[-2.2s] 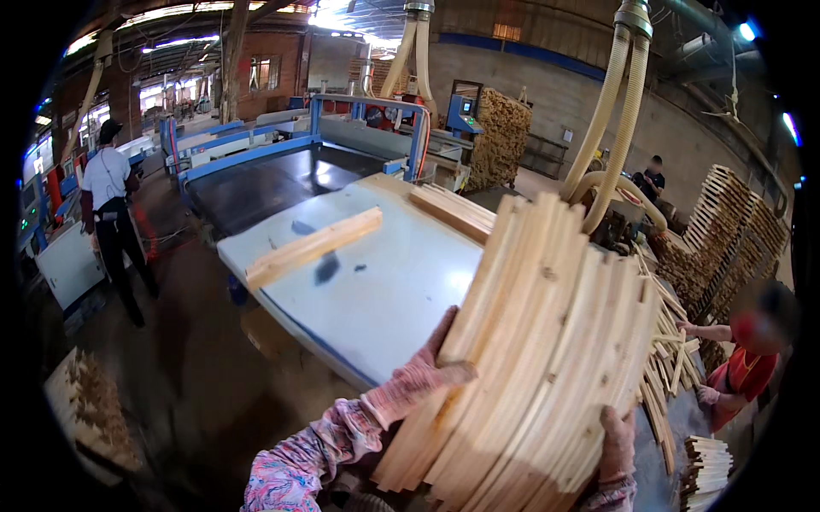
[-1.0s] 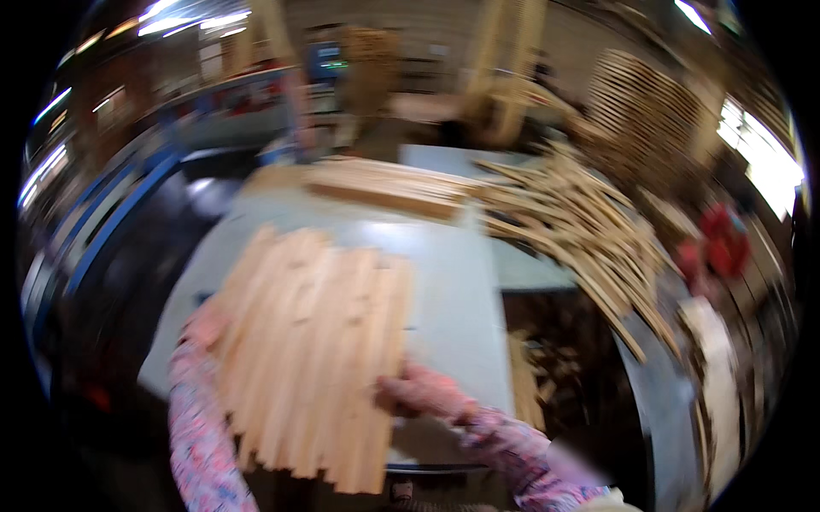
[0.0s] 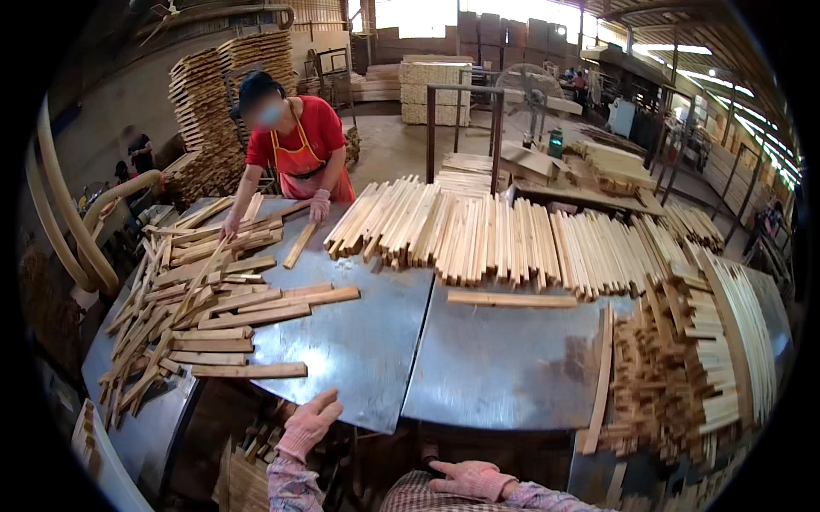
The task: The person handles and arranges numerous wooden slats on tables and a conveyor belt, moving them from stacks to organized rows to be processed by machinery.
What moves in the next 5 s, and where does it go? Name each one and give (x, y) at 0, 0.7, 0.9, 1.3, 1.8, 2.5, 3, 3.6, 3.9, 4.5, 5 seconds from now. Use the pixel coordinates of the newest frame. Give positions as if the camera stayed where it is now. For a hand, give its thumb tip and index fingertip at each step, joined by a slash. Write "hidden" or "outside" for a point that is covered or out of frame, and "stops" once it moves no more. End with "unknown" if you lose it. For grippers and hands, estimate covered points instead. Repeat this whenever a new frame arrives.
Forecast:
bundle of pale wooden slats: (413, 227) (413, 227) (413, 227) (411, 227) (415, 250) (418, 273) (429, 214) (483, 265) (471, 285) (176, 496) hidden
left hand: (339, 408)/(332, 396) (374, 271)/(373, 276) (375, 253)/(371, 260) (383, 233)/(373, 234) (391, 273)/(381, 288) (406, 290)/(401, 298) (415, 270)/(397, 264) (435, 290)/(435, 275) (431, 345)/(429, 316) outside unknown
right hand: (428, 485)/(432, 465) (469, 331)/(471, 336) (445, 270)/(449, 273) (419, 247)/(427, 252) (449, 284)/(455, 284) (446, 291)/(460, 292) (437, 256)/(443, 260) (436, 293)/(430, 298) (431, 286)/(419, 287) (198, 445)/(202, 439) outside

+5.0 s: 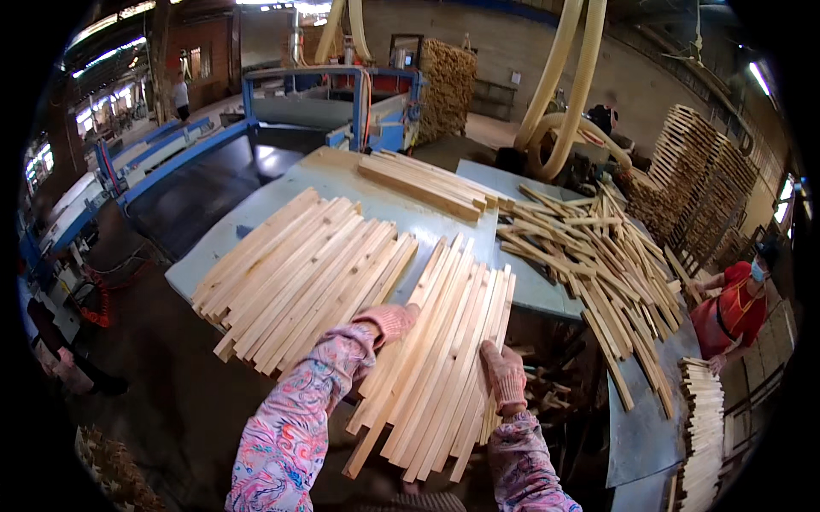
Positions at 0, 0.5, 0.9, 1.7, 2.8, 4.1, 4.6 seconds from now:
wide bundle of pale wooden slats: (320, 288) (319, 291) (292, 272) (202, 203) hidden hidden hidden
small bunch of wooden slats: (254, 250) (254, 250) (238, 219) (172, 178) hidden hidden hidden
bundle of pale wooden slats: (438, 352) (425, 342) (384, 300) (230, 220) (221, 166) hidden hidden
left hand: (408, 321)/(406, 314) (309, 287)/(312, 294) (225, 250)/(214, 245) (176, 204)/(171, 197) (224, 206)/(233, 192) outside outside
right hand: (488, 342)/(488, 346) (469, 345)/(476, 340) (431, 315)/(437, 319) (249, 228)/(258, 231) outside outside outside

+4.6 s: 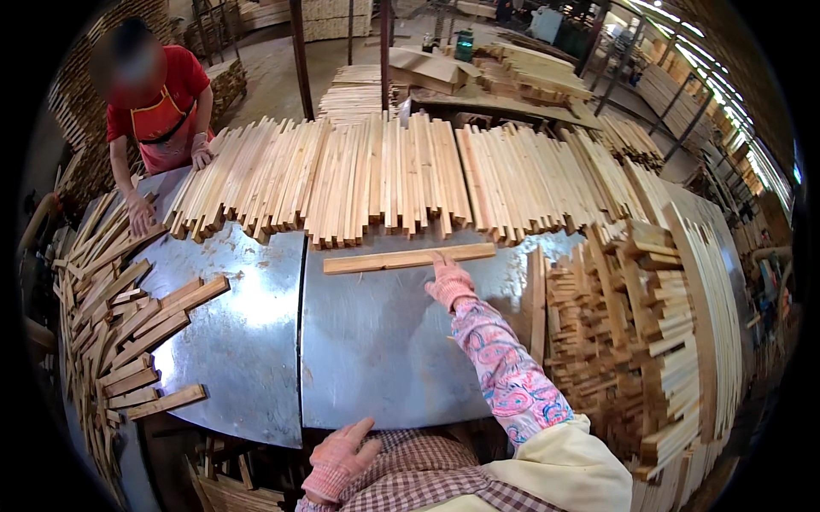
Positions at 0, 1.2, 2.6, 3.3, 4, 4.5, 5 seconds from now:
single wooden slat: (410, 259) (728, 301) hidden hidden hidden hidden hidden
bundle of pale wooden slats: (391, 177) (391, 177) (362, 170) (371, 260) (386, 265) (379, 286) (230, 317)
left hand: (378, 444)/(366, 423) (445, 390)/(446, 373) (343, 243)/(323, 220) (348, 374)/(319, 343) (340, 291)/(321, 287) (340, 352)/(324, 328) (252, 463)/(197, 421)
right hand: (428, 284)/(438, 253) (697, 332)/(714, 319) (412, 236)/(435, 203) (435, 374)/(459, 335) (449, 286)/(460, 279) (459, 325)/(463, 324) (349, 280)/(342, 268)

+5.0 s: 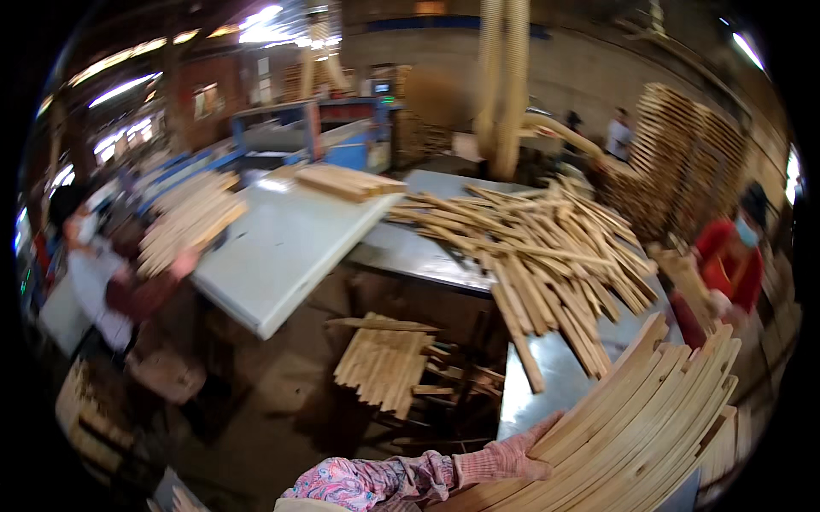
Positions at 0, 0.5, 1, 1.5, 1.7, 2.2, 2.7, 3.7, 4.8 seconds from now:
bundle of pale wooden slats: (615, 435) (351, 299) (267, 250) (275, 251) (267, 247) (271, 249) (271, 249) (267, 245) (266, 244)
left hand: (549, 471)/(559, 414) (281, 327)/(284, 280) (251, 232)/(261, 231) (269, 232)/(262, 240) (253, 239)/(254, 232) (213, 294)/(225, 271) (215, 297)/(227, 273) (215, 297)/(226, 276) (212, 291)/(223, 268)
right hand: outside/(629, 506) (450, 351)/(464, 346) (329, 254)/(339, 264) (321, 254)/(345, 268) (317, 251)/(338, 258) (313, 272)/(333, 284) stops

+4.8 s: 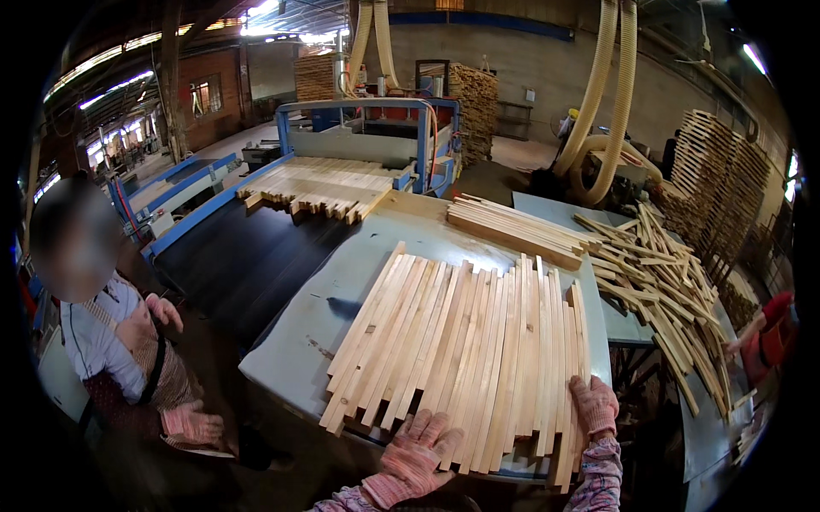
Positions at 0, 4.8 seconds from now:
bundle of pale wooden slats: (515, 365) (462, 332)
narrow batch of wooden slats: (391, 339) (377, 315)
left hand: (452, 471)/(458, 430) (367, 334)/(364, 321)
right hand: (574, 380)/(587, 385) (560, 401)/(568, 398)

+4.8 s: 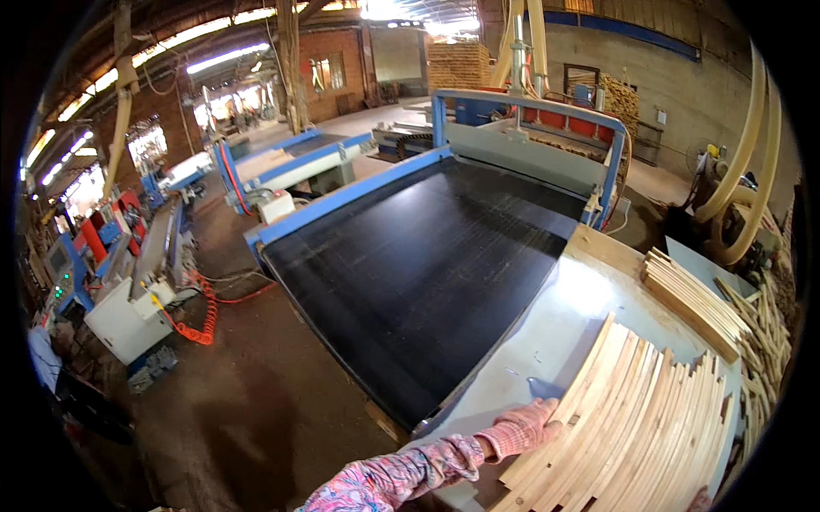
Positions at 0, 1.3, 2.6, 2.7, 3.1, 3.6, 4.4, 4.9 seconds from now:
bundle of pale wooden slats: (660, 442) (386, 245) (364, 244) (367, 245) (369, 247) (376, 255) hidden hidden
narrow batch of wooden slats: (583, 410) (326, 221) (307, 217) (309, 219) (310, 217) (311, 220) hidden hidden
left hand: (558, 424)/(550, 400) (318, 243)/(311, 229) (366, 352)/(365, 315) (373, 347)/(371, 311) (374, 341)/(372, 302) (351, 426)/(365, 401) unknown
right hand: (682, 501)/(686, 497) (421, 277)/(424, 286) (405, 282)/(416, 287) (407, 278)/(419, 284) (426, 279)/(438, 280) (412, 343)/(428, 336) outside unknown

